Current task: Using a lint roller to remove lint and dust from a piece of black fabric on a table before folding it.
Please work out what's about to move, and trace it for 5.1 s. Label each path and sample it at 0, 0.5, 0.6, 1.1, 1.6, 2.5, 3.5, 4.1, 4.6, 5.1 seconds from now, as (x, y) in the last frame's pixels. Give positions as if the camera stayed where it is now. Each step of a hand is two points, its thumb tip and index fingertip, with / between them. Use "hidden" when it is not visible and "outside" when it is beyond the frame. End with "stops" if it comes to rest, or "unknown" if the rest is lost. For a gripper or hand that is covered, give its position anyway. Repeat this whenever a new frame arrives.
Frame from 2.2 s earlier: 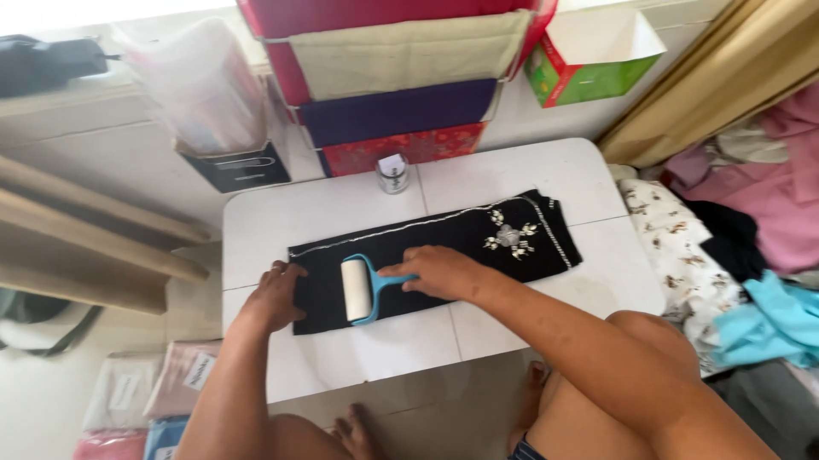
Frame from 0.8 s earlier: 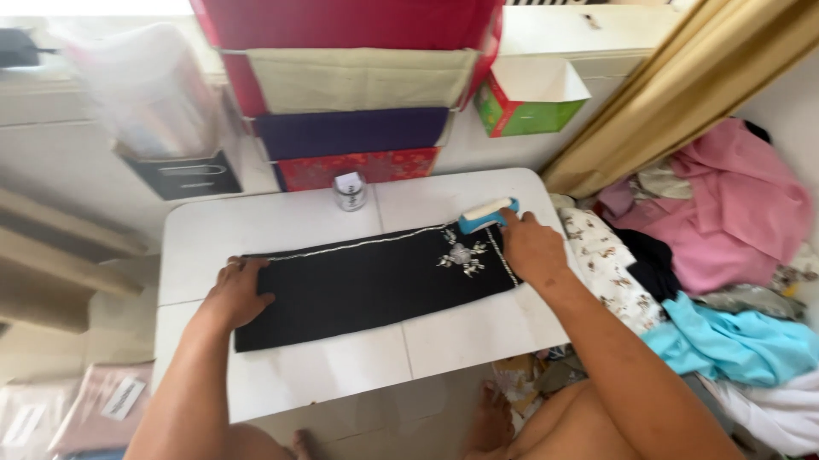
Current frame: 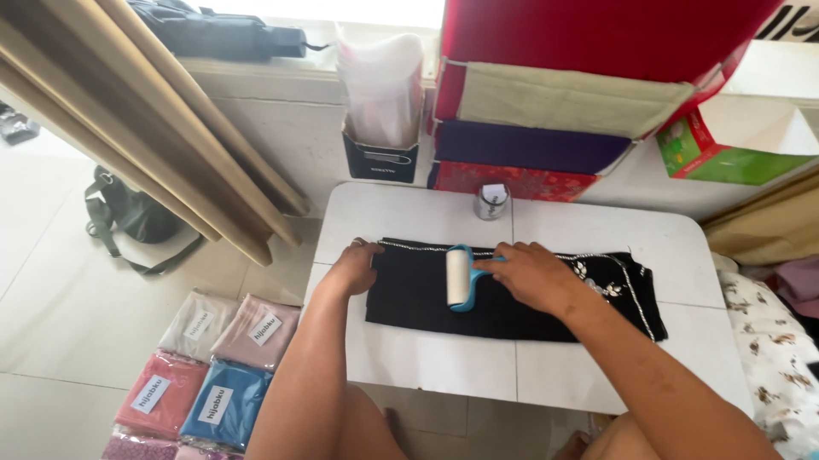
blue lint roller: (468, 277) (391, 274) (401, 277) (455, 292) (411, 303) (594, 319) (645, 280) (518, 275) (503, 281) (392, 269)
left hand: (370, 272)/(380, 251) (362, 279)/(370, 253) (370, 281)/(376, 251) (372, 291)/(380, 262) (368, 288)/(380, 271) (361, 310)/(373, 273) (399, 289)/(409, 267) (397, 270)/(400, 248) (382, 270)/(386, 250) (369, 265)/(375, 258)
right hand: (497, 275)/(480, 268) (425, 274)/(403, 266) (438, 282)/(416, 270) (498, 296)/(471, 282) (450, 314)/(426, 299) (646, 329)/(610, 313) (672, 303)/(664, 280) (557, 280)/(530, 270) (531, 280)/(515, 274) (424, 277)/(405, 263)

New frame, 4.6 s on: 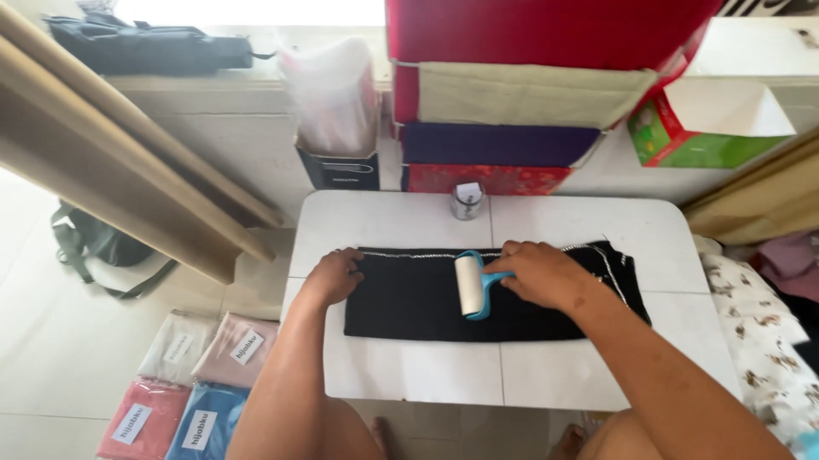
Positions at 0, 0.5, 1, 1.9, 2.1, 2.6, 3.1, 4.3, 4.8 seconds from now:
blue lint roller: (479, 284) (365, 283) (491, 290) (372, 317) (369, 317) (543, 304) (608, 310) (614, 258) (498, 277)
left hand: (356, 280)/(359, 259) (341, 277)/(347, 268) (350, 308)/(357, 266) (336, 282)/(342, 267) (346, 303)/(355, 283) (346, 324)/(353, 282) (365, 305)/(369, 278) (369, 299)/(369, 267) (354, 285)/(351, 260)
right hand: (507, 281)/(490, 276) (395, 287)/(376, 273) (541, 298)/(510, 281) (409, 321)/(383, 311) (413, 323)/(386, 309) (594, 313)/(568, 298) (644, 322)/(638, 317) (645, 280)/(638, 264) (535, 279)/(514, 273)

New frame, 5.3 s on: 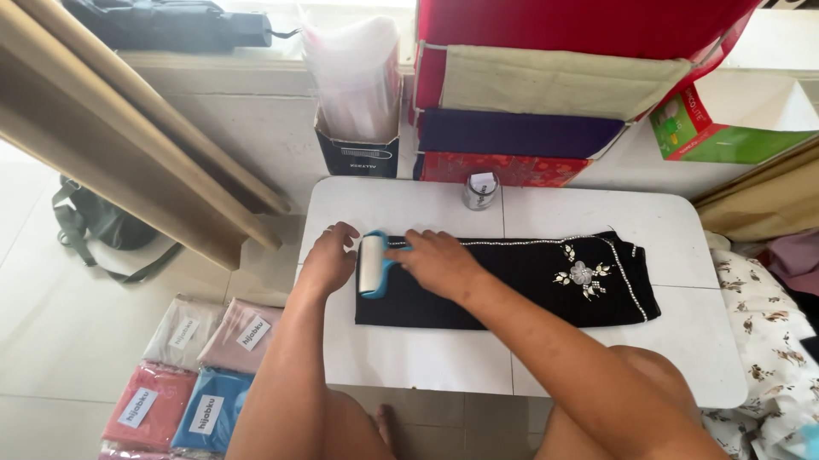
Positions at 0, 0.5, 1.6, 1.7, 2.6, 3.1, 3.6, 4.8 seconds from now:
blue lint roller: (380, 263) (491, 263) (429, 295) (465, 300) (783, 100) (776, 122) stops
left hand: (350, 256)/(353, 237) (369, 278)/(368, 259) (360, 307)/(365, 249) (359, 308)/(365, 249) (380, 264)/(384, 221) (380, 271)/(387, 233) (372, 262)/(388, 233) (383, 244)/(389, 238)
right hand: (405, 265)/(390, 256) (537, 267)/(509, 254) (476, 310)/(448, 293) (515, 313)/(485, 299) outside (632, 249)/(645, 242) (620, 250)/(627, 249) (622, 267)/(622, 256)

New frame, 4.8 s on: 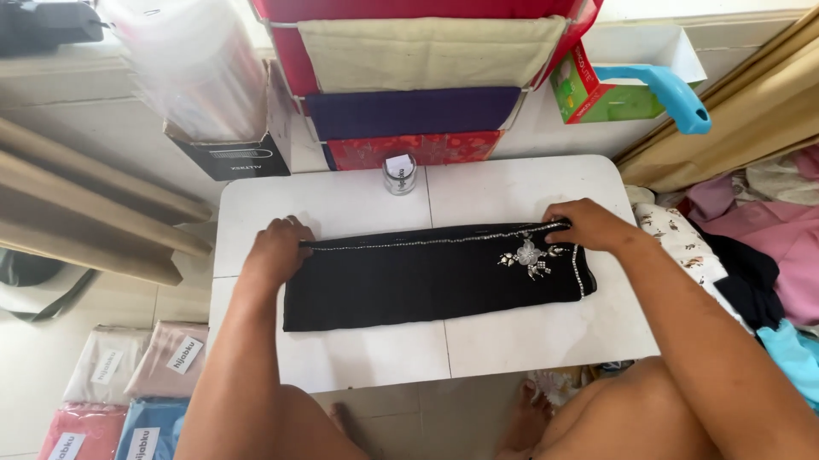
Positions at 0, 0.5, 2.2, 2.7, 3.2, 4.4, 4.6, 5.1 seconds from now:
blue lint roller: (653, 84) (653, 84) (685, 62) (526, 277) (493, 266) (573, 257) (591, 262) (480, 265)
black beaded fabric: (435, 276) (443, 225) (428, 299) stops
left hand: (304, 252)/(310, 244) (250, 249)/(251, 238) unknown
right hand: (548, 240)/(549, 228) (631, 225)/(627, 206) (687, 83)/(760, 21) (561, 289)/(541, 265) (534, 270)/(513, 249) (614, 267)/(597, 247) (630, 268)/(611, 249) (517, 266)/(501, 254)

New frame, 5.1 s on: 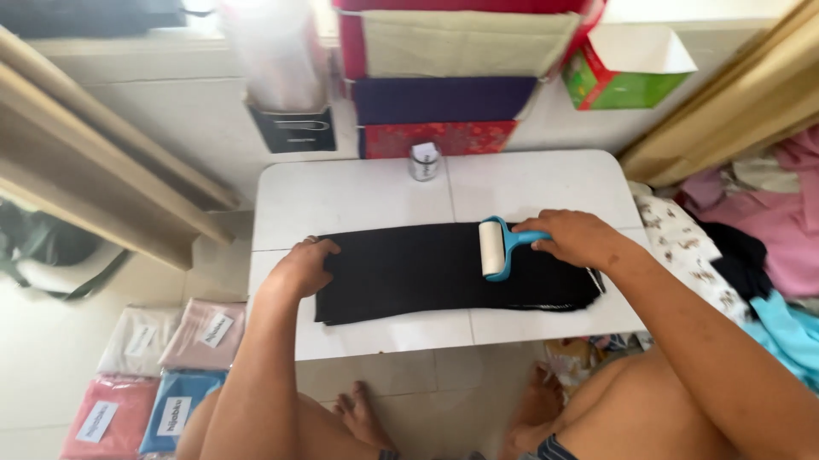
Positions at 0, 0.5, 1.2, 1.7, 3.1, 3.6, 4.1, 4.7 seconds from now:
blue lint roller: (502, 245) (348, 253) (329, 257) (382, 278) (548, 294) (589, 292) (590, 278) (578, 256)
left hand: (323, 279)/(334, 253) (309, 245)/(313, 218) (312, 235)/(318, 211) (311, 238)/(318, 214) (321, 304)/(339, 258) (346, 301)/(350, 274) (339, 308)/(349, 274) (344, 292)/(353, 273)
right hand: (536, 244)/(522, 234) (382, 255)/(363, 239) (358, 257)/(341, 243) (415, 279)/(399, 265) (593, 305)/(567, 284) (615, 292)/(611, 278) (618, 286)/(618, 277) (605, 260)/(608, 260)

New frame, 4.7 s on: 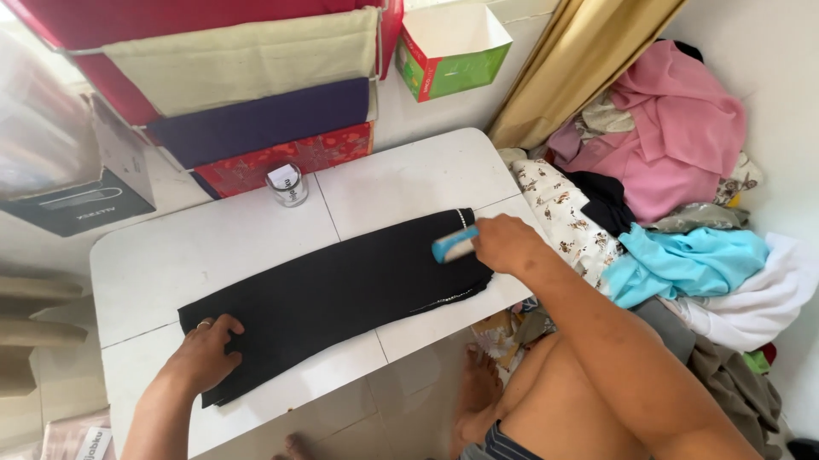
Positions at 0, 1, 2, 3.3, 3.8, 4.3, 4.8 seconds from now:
blue lint roller: (457, 243) (366, 263) (202, 323) (199, 369) (264, 345) (455, 274) (496, 28)
left hand: (230, 360)/(237, 333) (223, 360)/(223, 329) (152, 334)/(134, 305) (150, 334)/(152, 303) (218, 350)/(217, 329) (222, 372)/(221, 328) (234, 313)/(247, 293)
right hand: (480, 240)/(485, 238) (406, 261)/(385, 242) (238, 309)/(213, 298) (240, 354)/(215, 344) (312, 343)/(286, 325) (493, 271)/(468, 256) (523, 73)/(535, 17)

